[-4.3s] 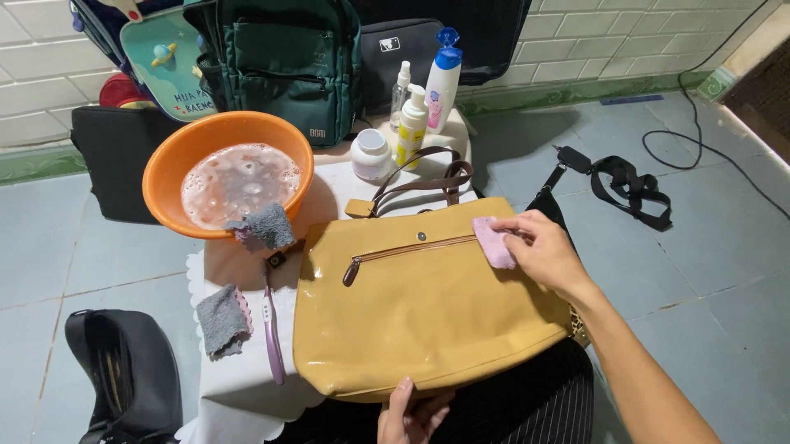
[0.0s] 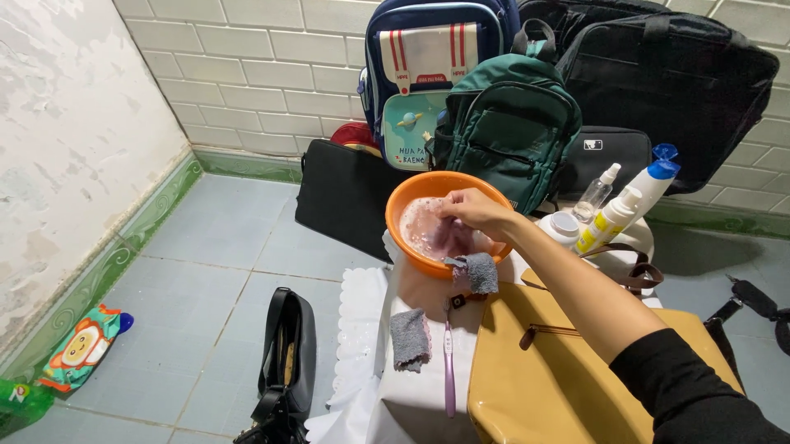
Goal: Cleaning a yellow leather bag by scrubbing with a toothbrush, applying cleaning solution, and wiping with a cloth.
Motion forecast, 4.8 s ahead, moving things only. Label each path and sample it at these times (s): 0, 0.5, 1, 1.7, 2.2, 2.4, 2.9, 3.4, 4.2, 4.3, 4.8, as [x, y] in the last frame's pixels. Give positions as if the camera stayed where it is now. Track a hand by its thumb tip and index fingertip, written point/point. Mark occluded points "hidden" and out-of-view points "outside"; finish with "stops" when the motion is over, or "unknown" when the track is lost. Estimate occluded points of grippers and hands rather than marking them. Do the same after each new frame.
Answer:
pink and grey cleaning cloth: [449, 232] [438, 228] [449, 210] [438, 240] [454, 193] [444, 222] [452, 202] [455, 185] [449, 196] stops
right hand: [437, 214]/[443, 217] [449, 236]/[443, 221] [451, 187]/[443, 192] [452, 230]/[449, 224] [480, 171]/[477, 169] [458, 202]/[456, 199] [464, 179]/[461, 179] [472, 159]/[451, 153] [458, 190]/[447, 182] [456, 182]/[442, 169] [467, 196]/[459, 186]

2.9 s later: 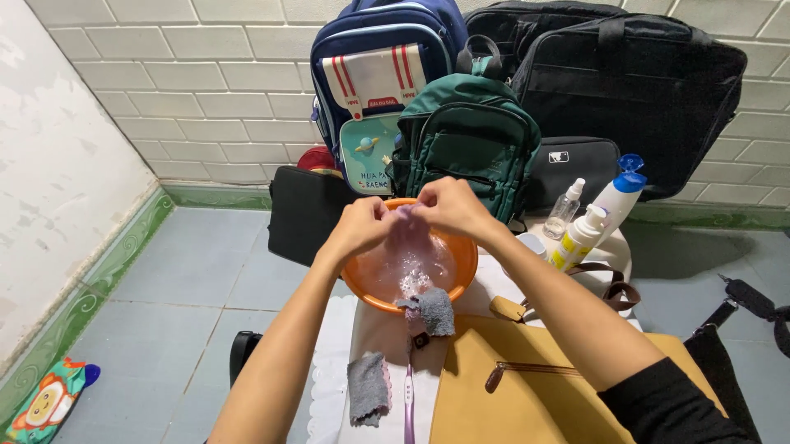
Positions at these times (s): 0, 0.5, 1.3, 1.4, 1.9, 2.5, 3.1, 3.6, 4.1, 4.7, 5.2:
pink and grey cleaning cloth: [409, 237] [402, 225] [401, 233] [404, 236] [405, 233] [417, 240] [412, 237] [409, 242] [389, 214] [405, 246] [424, 233]
left hand: [397, 215]/[388, 228] [408, 198]/[398, 188] [385, 245]/[394, 228] [400, 245]/[412, 242] [399, 242]/[401, 256] [393, 247]/[399, 237] [416, 239]/[404, 260] [404, 250]/[402, 255] [394, 226]/[391, 249] [405, 249]/[402, 253] [403, 219]/[405, 217]
right hand: [418, 212]/[417, 211] [415, 198]/[394, 191] [409, 227]/[398, 218] [405, 220]/[391, 205] [420, 233]/[413, 220] [423, 233]/[424, 234] [419, 231]/[412, 226] [407, 226]/[417, 248] [423, 230]/[410, 202] [416, 233]/[415, 233] [417, 265]/[427, 252]

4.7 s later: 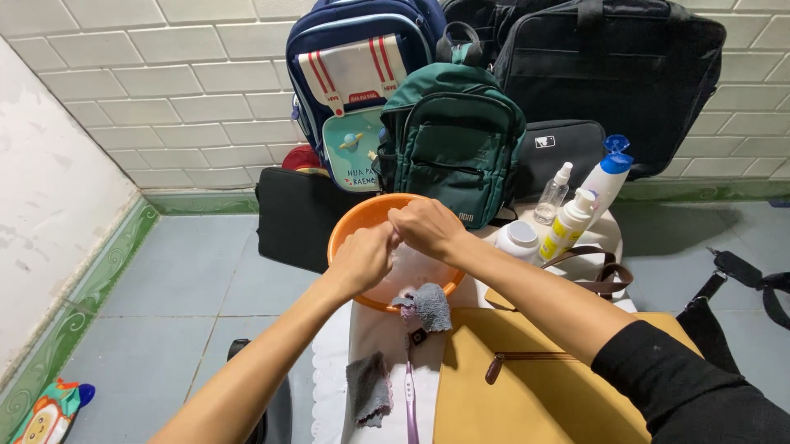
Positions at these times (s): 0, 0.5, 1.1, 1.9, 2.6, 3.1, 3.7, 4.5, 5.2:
pink and grey cleaning cloth: [394, 238] [412, 223] [353, 219] outside outside outside outside outside [612, 386]
left hand: [395, 241]/[392, 245] [389, 211]/[392, 209] [353, 237]/[341, 246] outside outside outside outside outside outside
right hand: [404, 225]/[404, 224] [407, 257]/[416, 243] [407, 206]/[402, 183] outside/[518, 425] outside outside outside outside [594, 420]/[596, 416]

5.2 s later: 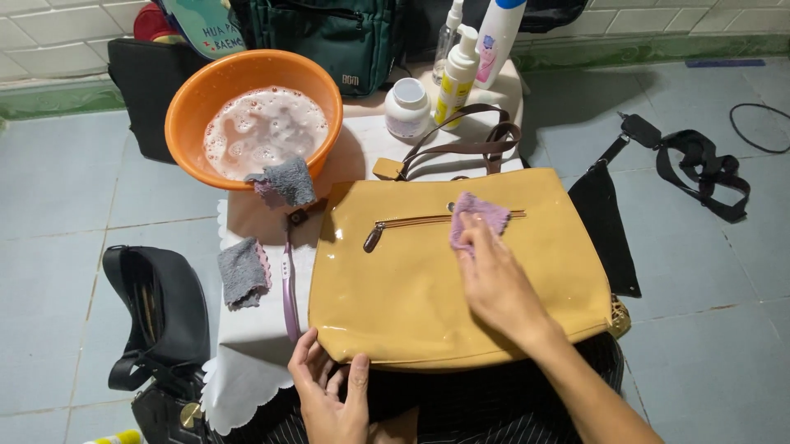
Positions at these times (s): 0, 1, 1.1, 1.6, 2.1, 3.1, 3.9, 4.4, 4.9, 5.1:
pink and grey cleaning cloth: [478, 222] [444, 324] [494, 291] [488, 251] [486, 250] [517, 228] [467, 248] [489, 223] [499, 215] [399, 230]
left hand: [365, 362]/[315, 333] [360, 364]/[305, 335] [360, 364]/[306, 334] [361, 356]/[321, 321] [364, 346]/[323, 317] [370, 365]/[322, 312] [366, 398]/[320, 348] [348, 400]/[323, 365] [363, 366]/[313, 342] [361, 361]/[311, 337]
right hand: [459, 253]/[464, 251] [494, 319]/[461, 307] [520, 303]/[507, 266] [477, 280]/[479, 239] [459, 285]/[474, 239] [481, 264]/[502, 211] [445, 283]/[449, 233] [470, 252]/[478, 212] [473, 248]/[483, 204] [386, 281]/[380, 241]

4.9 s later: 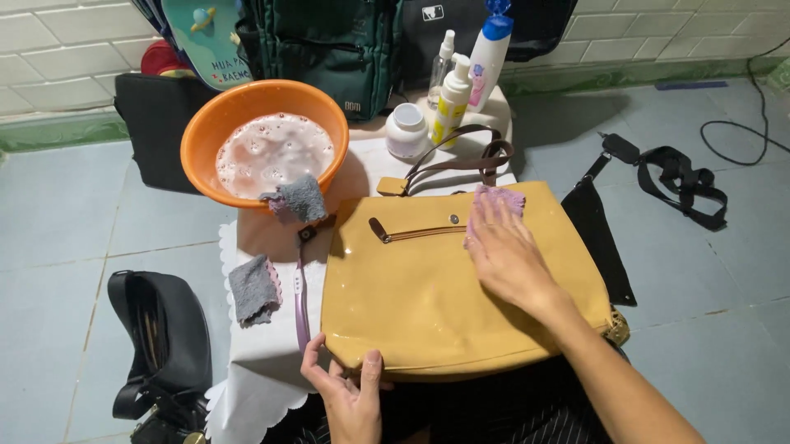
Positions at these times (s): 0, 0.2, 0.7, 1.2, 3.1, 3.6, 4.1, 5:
pink and grey cleaning cloth: [494, 212] [403, 229] [374, 213] [465, 277] [461, 293] [461, 293] [461, 293] [468, 299]
right hand: [471, 242]/[479, 202] [392, 274]/[385, 239] [365, 252]/[358, 214] [474, 311]/[448, 282] unknown

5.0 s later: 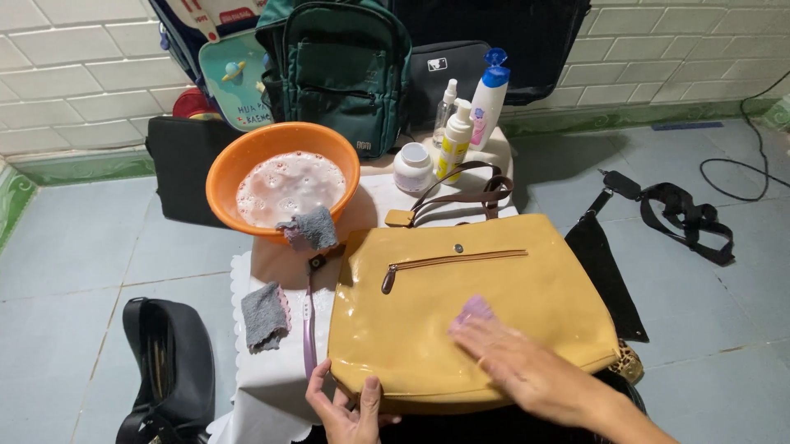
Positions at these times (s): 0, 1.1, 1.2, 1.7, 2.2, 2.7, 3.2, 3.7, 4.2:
pink and grey cleaning cloth: [474, 318] [575, 281] [566, 255] [529, 253] [475, 227] [396, 243] [457, 328] [458, 351] [614, 339]
left hand: [372, 383]/[326, 366] [357, 369]/[321, 357] [360, 367]/[325, 355] [361, 364]/[329, 352] [365, 367]/[328, 354] [362, 367]/[324, 354] [358, 365]/[321, 352] [357, 368]/[326, 354] [362, 373]/[328, 361]
right hand: [483, 363]/[458, 334] [536, 314]/[559, 268] [521, 276]/[550, 237] [480, 279]/[515, 237] [424, 254]/[464, 214] [343, 293]/[368, 240] [468, 373]/[441, 345] [459, 408]/[433, 369] [610, 367]/[594, 336]

